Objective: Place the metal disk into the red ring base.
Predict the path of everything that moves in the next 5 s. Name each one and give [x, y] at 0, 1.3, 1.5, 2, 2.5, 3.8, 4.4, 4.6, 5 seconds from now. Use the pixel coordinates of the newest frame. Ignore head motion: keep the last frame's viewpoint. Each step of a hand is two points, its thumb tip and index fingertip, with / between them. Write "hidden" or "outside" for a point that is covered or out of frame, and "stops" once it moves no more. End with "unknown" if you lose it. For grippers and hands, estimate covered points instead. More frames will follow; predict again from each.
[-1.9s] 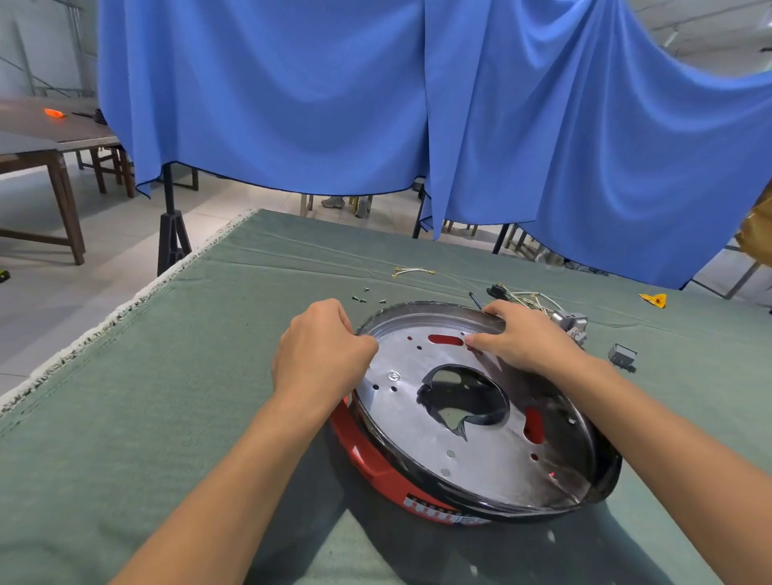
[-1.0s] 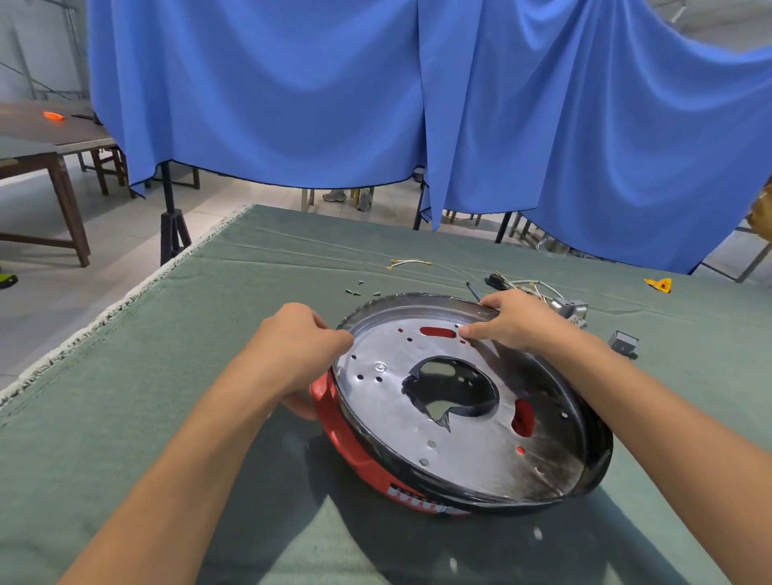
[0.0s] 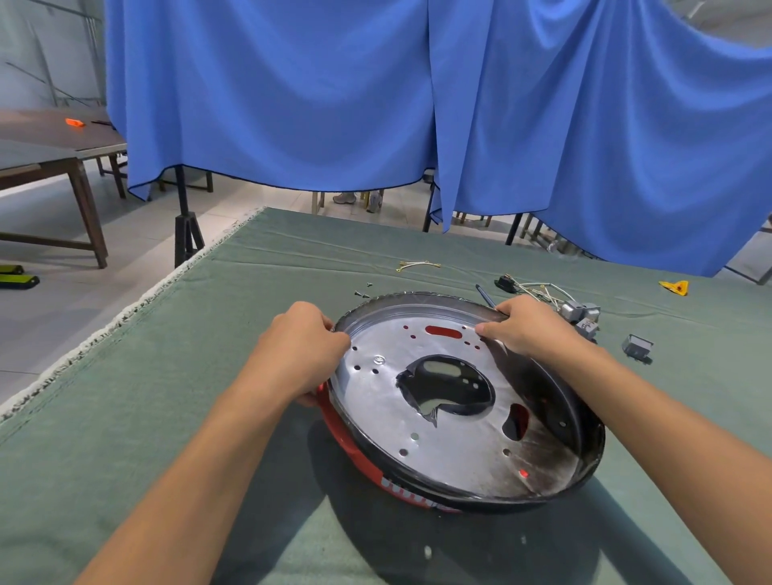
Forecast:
round perforated metal disk: [462, 398] [459, 344] [459, 345] [451, 335] [447, 338] stops
red ring base: [359, 458] [344, 249] [343, 251] hidden hidden hidden hidden hidden hidden
left hand: [329, 346]/[324, 358] [359, 261]/[358, 219] [359, 262]/[357, 219] [352, 242]/[352, 221] [344, 251]/[346, 231] [348, 255]/[345, 235] [354, 260]/[354, 231] [347, 258]/[351, 233] [347, 257]/[347, 235]
right hand: [470, 322]/[489, 322] [543, 254]/[553, 296] [541, 254]/[547, 295] [538, 242]/[552, 289] [531, 240]/[554, 288] [535, 239]/[551, 286] [532, 249]/[542, 285] [534, 244]/[546, 284] [534, 241]/[545, 283]

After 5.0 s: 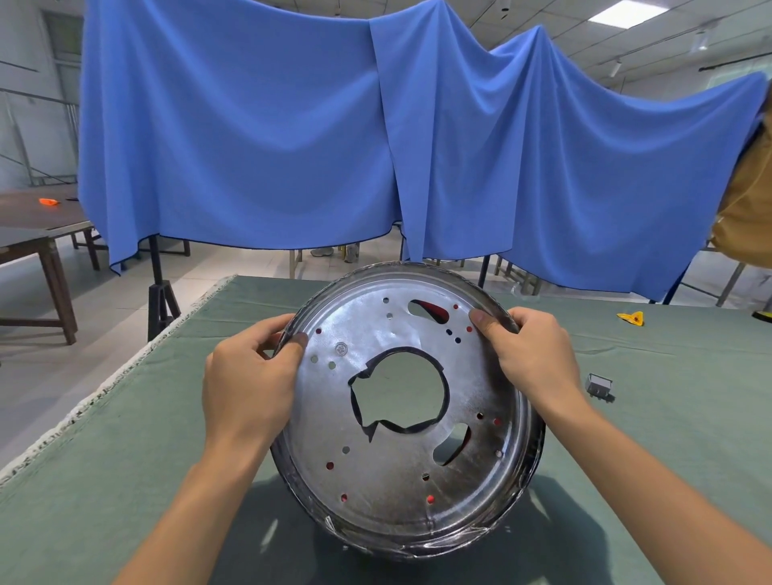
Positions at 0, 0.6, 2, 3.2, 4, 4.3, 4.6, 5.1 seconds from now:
round perforated metal disk: [407, 408] [409, 409] [407, 418] [399, 420] [394, 427] [396, 430] [392, 428] [388, 432]
left hand: [299, 334]/[299, 313] [297, 336]/[309, 312] [292, 351]/[306, 308] [293, 338]/[296, 326] [289, 337]/[280, 339] [291, 338]/[283, 336] [285, 333]/[272, 345] [287, 331]/[263, 350]
right hand: [475, 302]/[493, 339] [476, 308]/[505, 348] [469, 314]/[486, 345] [469, 320]/[481, 342] [466, 334]/[463, 337] [469, 336]/[466, 337] [469, 332]/[463, 330] [473, 341]/[458, 316]

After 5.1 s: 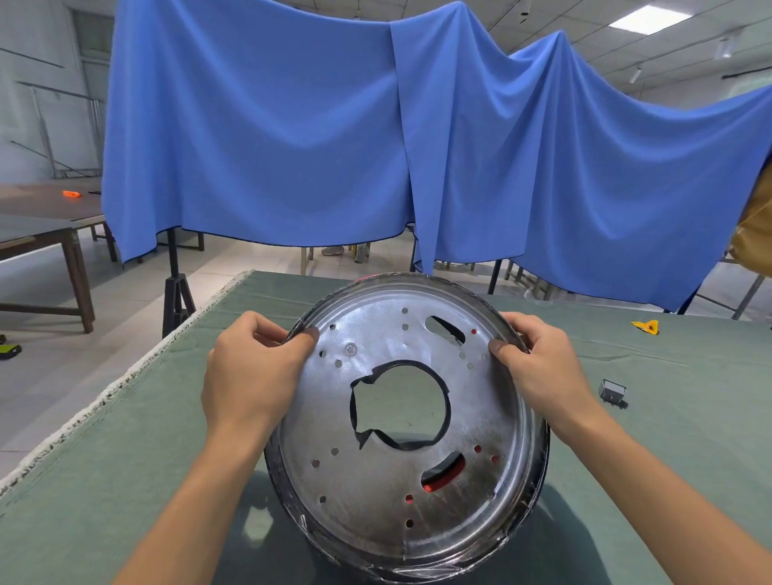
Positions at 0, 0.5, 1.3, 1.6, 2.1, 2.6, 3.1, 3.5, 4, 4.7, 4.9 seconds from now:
round perforated metal disk: [407, 425] [413, 425] [417, 423] [421, 423] [432, 422] [451, 449] [444, 462] [460, 464] [464, 454] [455, 478] [452, 480]
red ring base: hidden hidden hidden hidden [328, 502] [345, 527] [321, 520] [341, 540] [347, 549] [336, 548] [335, 548]
left hand: [313, 324]/[289, 340] [311, 335]/[302, 336] [313, 351]/[322, 322] [317, 358]/[324, 320] [316, 369]/[310, 388] [371, 350]/[364, 340] [447, 379]/[465, 357] [416, 350]/[451, 351] [416, 343]/[444, 335] [414, 355]/[443, 351] [411, 355]/[444, 352]
right hand: [491, 341]/[477, 316] [490, 339]/[482, 324] [488, 323]/[498, 338] [482, 313]/[505, 344] [486, 337]/[519, 369] [480, 371]/[519, 383] [470, 371]/[485, 382] [473, 377]/[492, 394] [469, 370]/[493, 373] [468, 384]/[495, 386] [467, 384]/[492, 388]

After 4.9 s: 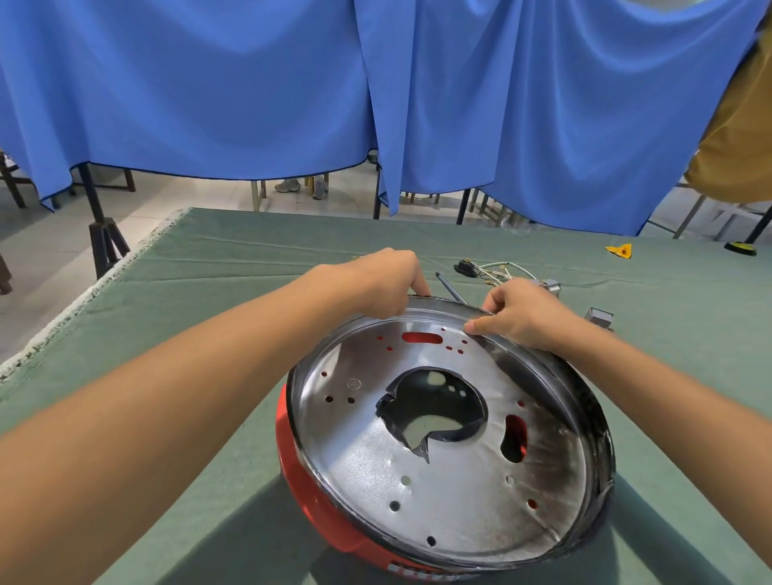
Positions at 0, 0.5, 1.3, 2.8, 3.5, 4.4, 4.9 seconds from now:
round perforated metal disk: [446, 428] [447, 431] [443, 431] [440, 431] [454, 421] [508, 373] [508, 378]
left hand: [394, 296]/[429, 291] [394, 298]/[428, 290] [394, 303]/[435, 296] [363, 330]/[342, 336] [379, 330]/[343, 330] [439, 243]/[435, 255] [433, 249]/[433, 261]
right hand: [458, 325]/[486, 327] [446, 325]/[478, 324] [428, 352]/[455, 326] [429, 353]/[459, 312] [449, 337]/[481, 290] [526, 269]/[574, 231] [525, 270]/[574, 220]

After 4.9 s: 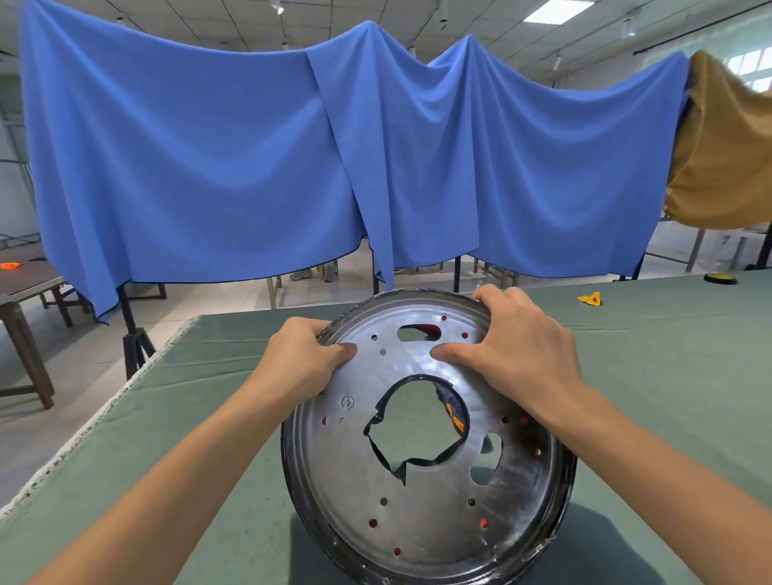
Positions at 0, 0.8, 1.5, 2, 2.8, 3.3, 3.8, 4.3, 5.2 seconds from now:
round perforated metal disk: [427, 439] [435, 446] [431, 443] [430, 448] [429, 444] [430, 444] [439, 443] [444, 442] [425, 447]
red ring base: hidden hidden hidden hidden hidden hidden [300, 445] [313, 485] [420, 351]
left hand: [355, 339]/[358, 348] [356, 357]/[359, 346] [357, 349]/[358, 346] [357, 354]/[357, 348] [356, 346]/[358, 351] [355, 355]/[357, 359] [338, 325]/[340, 362] [358, 324]/[340, 357] [333, 338]/[341, 383]
right hand: [426, 347]/[466, 300] [430, 350]/[464, 302] [430, 346]/[463, 301] [437, 358]/[457, 307] [437, 344]/[463, 305] [433, 343]/[459, 301] [442, 353]/[464, 321] [451, 358]/[472, 329] [436, 351]/[462, 311]

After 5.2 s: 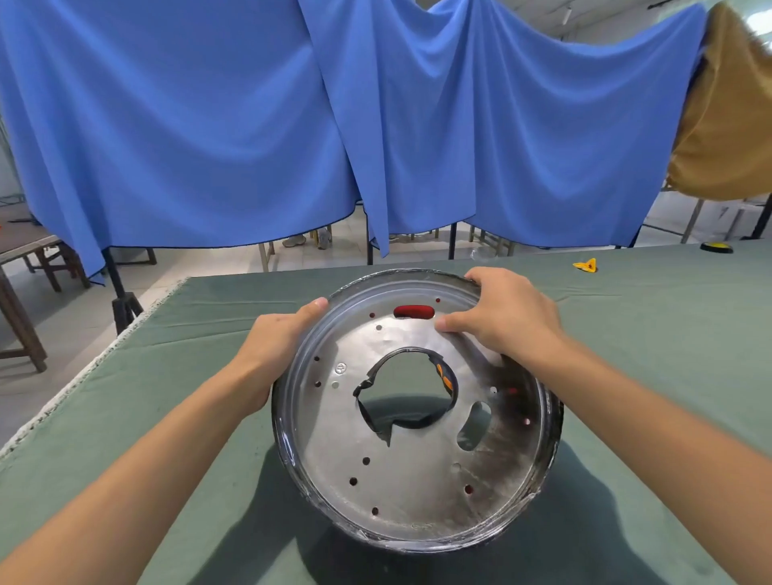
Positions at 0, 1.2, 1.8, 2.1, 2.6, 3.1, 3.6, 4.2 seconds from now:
round perforated metal disk: [416, 406] [422, 431] [423, 422] [417, 422] [369, 430] [378, 411] [355, 445] [349, 390]
red ring base: [414, 311] [303, 506] [323, 515] [336, 532] [287, 545] [311, 502] [278, 570] [368, 310]
left hand: [324, 297]/[332, 344] [340, 340]/[303, 359] [314, 401]/[303, 406] [293, 403]/[285, 413] [240, 413]/[229, 421] [245, 408]/[237, 412] [240, 412]/[225, 424] [245, 326]/[240, 346]
right hand: [430, 312]/[459, 272] [428, 359]/[463, 316] [423, 364]/[461, 320] [419, 369]/[456, 331] [373, 386]/[414, 355] [383, 403]/[423, 369] [371, 398]/[417, 378] [381, 320]/[421, 319]

